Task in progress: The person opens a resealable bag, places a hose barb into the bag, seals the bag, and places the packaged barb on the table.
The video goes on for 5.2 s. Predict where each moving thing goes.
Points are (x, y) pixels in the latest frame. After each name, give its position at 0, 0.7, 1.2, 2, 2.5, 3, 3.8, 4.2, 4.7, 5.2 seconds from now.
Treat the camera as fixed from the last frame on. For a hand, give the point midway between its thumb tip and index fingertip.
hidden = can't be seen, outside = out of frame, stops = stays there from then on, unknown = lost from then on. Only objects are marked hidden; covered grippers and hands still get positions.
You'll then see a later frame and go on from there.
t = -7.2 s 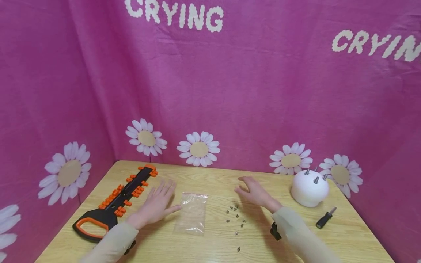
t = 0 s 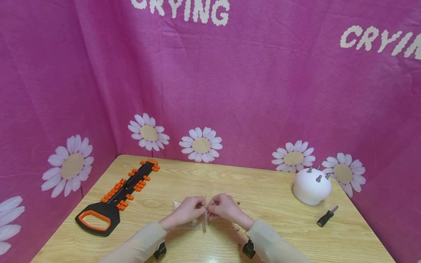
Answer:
clear resealable plastic bag: (197, 221) (202, 213) (202, 209) (202, 205) (204, 208) (205, 207) (202, 212) stops
left hand: (208, 206) (204, 203) (198, 200) (210, 198) (209, 204) (210, 203) (208, 210) (208, 211) (207, 212) (208, 217)
right hand: (210, 205) (215, 203) (220, 201) (216, 202) (215, 202) (217, 204) (233, 193) (240, 199) stops

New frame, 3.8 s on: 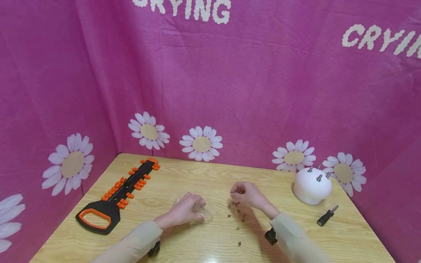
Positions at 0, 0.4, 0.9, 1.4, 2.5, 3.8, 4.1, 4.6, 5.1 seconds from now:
small metal hose barb: hidden (238, 202) (238, 201) (238, 200) (209, 206) hidden hidden hidden hidden
small metal hose barb: (233, 203) (233, 203) (233, 203) (233, 203) hidden (233, 202) (226, 203) (208, 208) hidden
right hand: (233, 192) (241, 198) (241, 198) (240, 197) (214, 201) (236, 198) (229, 199) (213, 204) (222, 198)

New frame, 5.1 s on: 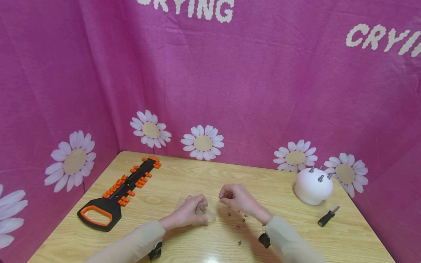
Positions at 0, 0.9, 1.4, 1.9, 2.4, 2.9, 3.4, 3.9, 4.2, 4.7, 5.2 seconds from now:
small metal hose barb: hidden (234, 202) (232, 202) (221, 201) (207, 206) hidden hidden hidden hidden hidden hidden
small metal hose barb: (239, 211) (239, 211) (239, 211) (239, 211) (239, 211) (239, 211) (239, 211) (239, 210) (239, 209) (237, 207) (222, 201)
right hand: (223, 197) (235, 199) (234, 197) (225, 196) (212, 202) (226, 196) (238, 201) (241, 206) (241, 206) (240, 203) (226, 199)

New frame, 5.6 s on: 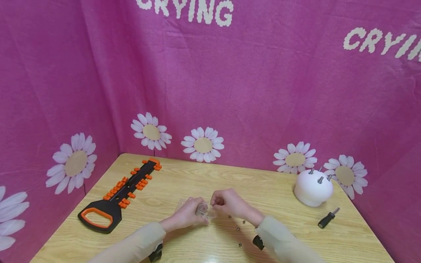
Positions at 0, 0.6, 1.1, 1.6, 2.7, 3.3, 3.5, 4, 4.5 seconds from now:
small metal hose barb: (229, 208) (229, 208) (229, 208) (228, 206) (217, 202) (212, 206) hidden hidden hidden
right hand: (216, 203) (229, 198) (232, 203) (231, 204) (221, 199) (216, 204) (221, 203) (238, 204) (246, 211)

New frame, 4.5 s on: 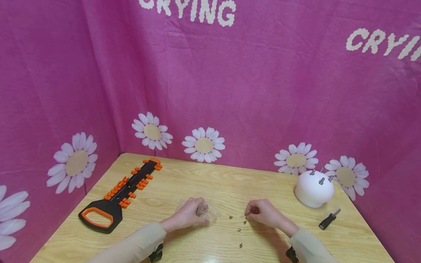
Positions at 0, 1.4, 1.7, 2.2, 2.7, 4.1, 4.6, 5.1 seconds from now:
small metal hose barb: (246, 216) (243, 213) (233, 209) (214, 207) hidden hidden hidden hidden
small metal hose barb: (231, 217) (231, 217) (231, 217) (231, 217) (231, 217) (228, 213) (220, 207) (211, 209)
right hand: (247, 212) (245, 207) (237, 205) (218, 203) (223, 203) (230, 209) (224, 203) (215, 204)

